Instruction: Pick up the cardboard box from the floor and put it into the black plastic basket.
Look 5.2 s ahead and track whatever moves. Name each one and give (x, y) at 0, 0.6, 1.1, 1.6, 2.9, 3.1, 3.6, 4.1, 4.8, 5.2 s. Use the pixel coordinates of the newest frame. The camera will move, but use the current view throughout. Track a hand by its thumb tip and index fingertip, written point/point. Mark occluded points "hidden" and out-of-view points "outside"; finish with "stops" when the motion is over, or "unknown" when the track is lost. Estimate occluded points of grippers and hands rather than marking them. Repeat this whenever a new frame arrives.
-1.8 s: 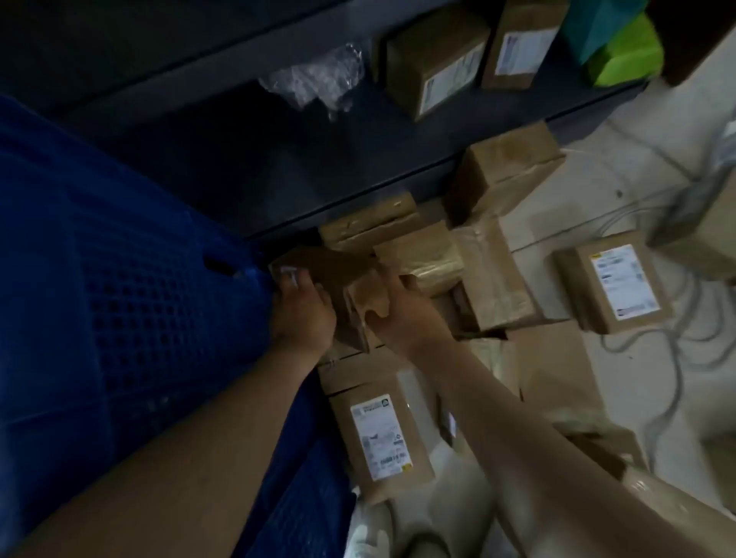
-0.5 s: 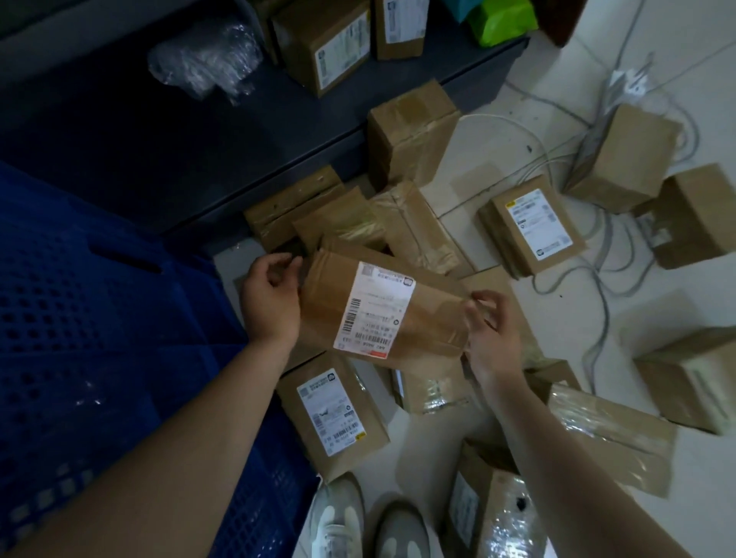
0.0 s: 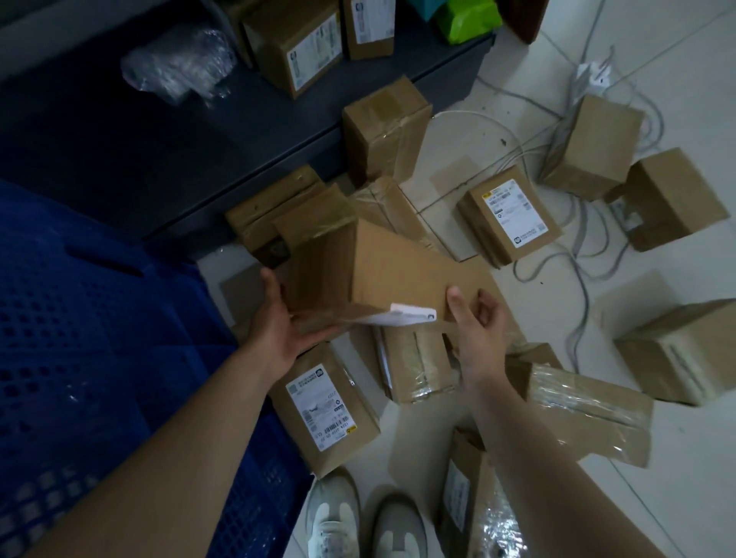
cardboard box with red-marked label: (385, 282) (387, 341) (398, 332) (409, 333) (447, 315) stops
cardboard box with yellowish tape: (322, 408) (322, 408) (322, 408) (322, 408) (316, 406) (318, 404) (320, 389) (329, 315) (401, 235) (393, 266)
left hand: (271, 265)/(300, 272) (344, 274)/(350, 288) (368, 309)/(365, 293) (389, 334)/(375, 304) (307, 417)/(299, 416) (309, 409)/(321, 403) (281, 359)/(277, 370) (254, 293)/(268, 305) (324, 209)/(342, 213) (349, 233)/(338, 238)
right hand: (449, 290)/(479, 290) (449, 280)/(448, 282) (429, 301)/(417, 310) (439, 311)/(454, 304) (340, 410)/(351, 379) (342, 416)/(345, 394) (337, 397)/(349, 384) (387, 314)/(387, 299) (433, 241)/(430, 248) (470, 259)/(454, 248)

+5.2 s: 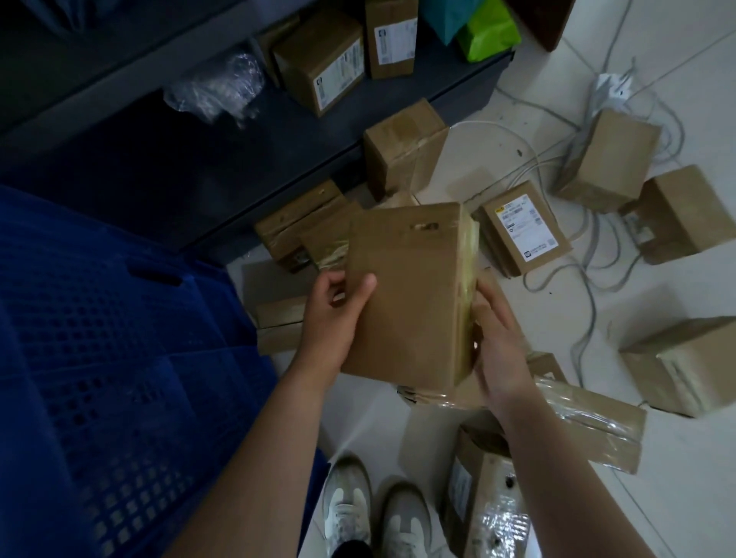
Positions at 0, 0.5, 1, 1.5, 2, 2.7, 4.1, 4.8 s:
cardboard box with yellowish tape: (408, 297) (396, 296) (405, 310) (469, 323) (454, 335) hidden hidden hidden
left hand: (371, 268)/(361, 270) (371, 268)/(355, 263) (389, 281)/(338, 260) (431, 274)/(430, 277) (407, 291)/(436, 312) unknown
right hand: (477, 290)/(464, 277) (448, 290)/(452, 269) (450, 302)/(459, 284) (511, 301)/(469, 298) (517, 310)/(461, 317) unknown

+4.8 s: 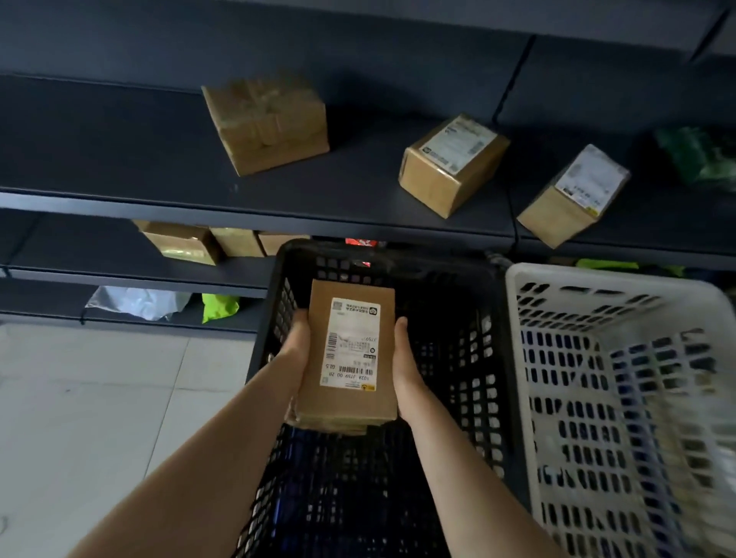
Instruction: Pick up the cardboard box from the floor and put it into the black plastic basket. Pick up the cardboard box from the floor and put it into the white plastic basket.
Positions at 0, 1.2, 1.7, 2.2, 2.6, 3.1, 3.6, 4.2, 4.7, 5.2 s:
cardboard box with red-marked label: (333, 426) (366, 413) (366, 413) hidden hidden hidden hidden hidden hidden hidden
cardboard box with yellowish tape: (350, 349) (421, 392) (421, 392) hidden hidden hidden hidden hidden hidden hidden
cardboard box with yellow-marked label: (637, 499) (637, 499) (637, 499) (637, 499) (637, 499) (637, 499) (641, 492) (642, 497) (668, 496) (667, 492)
left hand: (303, 309)/(339, 328) (493, 357)/(496, 369) outside outside outside (679, 497)/(664, 494) (636, 510)/(630, 493) (629, 523)/(641, 521) (653, 475)/(651, 483) (673, 470)/(649, 475)
right hand: (399, 321)/(366, 334) (540, 398)/(535, 369) outside outside outside (713, 519)/(702, 505) (643, 494)/(660, 488) (640, 503)/(668, 497) (705, 508)/(691, 500) (699, 503)/(695, 493)

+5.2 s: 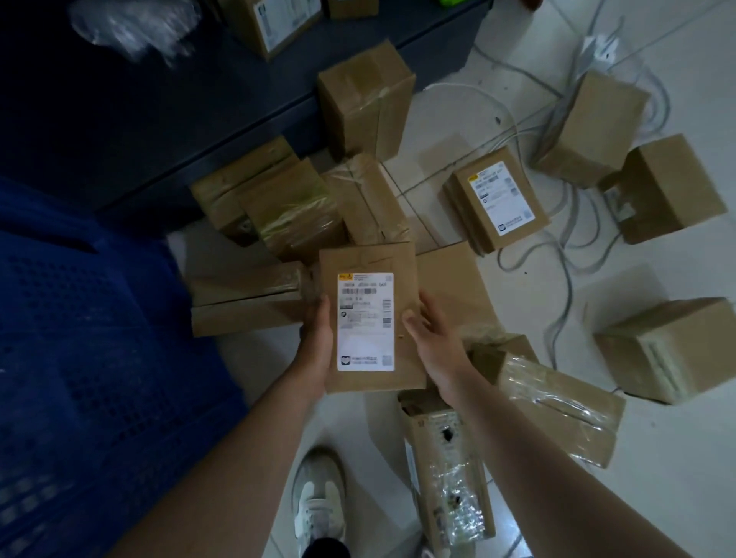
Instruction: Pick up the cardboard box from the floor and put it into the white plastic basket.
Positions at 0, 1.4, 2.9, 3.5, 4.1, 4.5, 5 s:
cardboard box with yellow-marked label: (368, 316) (359, 345) (359, 345) hidden hidden hidden hidden
cardboard box marked 1-8: (458, 290) (451, 289) (411, 318) (364, 357) (365, 306) hidden hidden
left hand: (330, 286)/(343, 304) (418, 287)/(407, 264) (375, 308)/(370, 300) (318, 339)/(351, 346) (293, 276)/(342, 295) unknown
right hand: (405, 308)/(409, 287) (483, 302)/(480, 307) (457, 313)/(447, 308) (421, 332)/(396, 336) (420, 270)/(380, 290) unknown

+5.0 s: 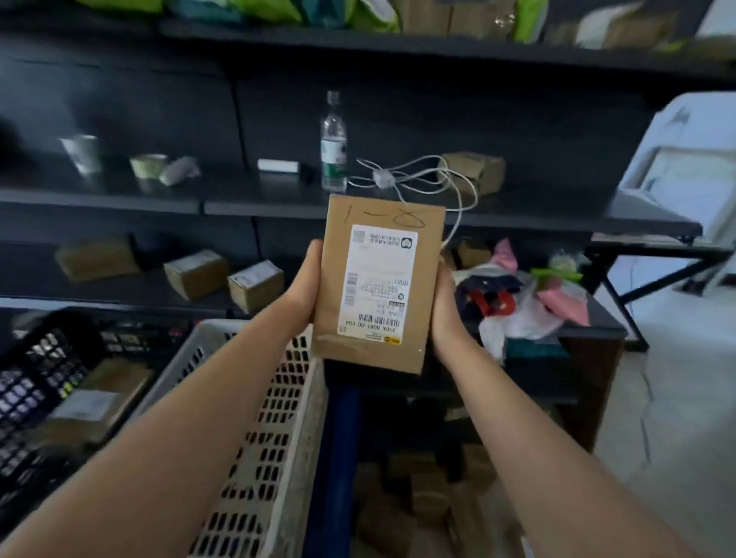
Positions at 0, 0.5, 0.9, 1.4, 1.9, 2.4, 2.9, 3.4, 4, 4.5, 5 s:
cardboard box with yellow-marked label: hidden hidden hidden (190, 406) (204, 379) (204, 379) hidden hidden hidden hidden hidden
cardboard box marked 1-8: (378, 283) (177, 255) (209, 363) (242, 385) (273, 393) (266, 401) (266, 401) hidden hidden hidden hidden
left hand: (322, 243)/(357, 270) (140, 226)/(167, 250) (168, 334)/(196, 351) (222, 342)/(232, 365) (261, 365)/(266, 370) (283, 349)/(292, 360) (486, 523)/(479, 535) outside outside outside outside
right hand: (430, 260)/(401, 278) (222, 231)/(207, 251) (242, 340)/(221, 348) (267, 345)/(264, 364) (273, 361)/(292, 347) (311, 380)/(321, 373) outside outside outside outside outside

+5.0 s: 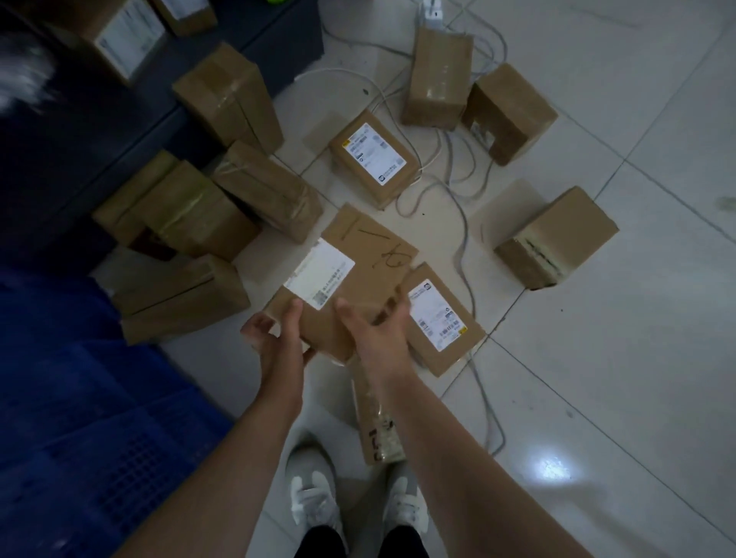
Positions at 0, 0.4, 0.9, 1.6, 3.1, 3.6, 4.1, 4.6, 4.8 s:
taped cardboard box with small white label: (343, 282) (303, 318) (303, 323) (303, 323) hidden hidden hidden hidden hidden
cardboard box with QR codes and holes: (376, 420) (376, 420) (373, 403) (393, 365) (303, 312) hidden hidden hidden hidden
left hand: (297, 305)/(273, 305) (285, 348)/(267, 345) (336, 387)/(340, 381) (391, 339)/(340, 313) (237, 284)/(274, 295) unknown
right hand: (334, 301)/(392, 276) (314, 348)/(320, 322) (376, 353)/(392, 331) (392, 338)/(452, 305) (341, 271)/(313, 288) unknown

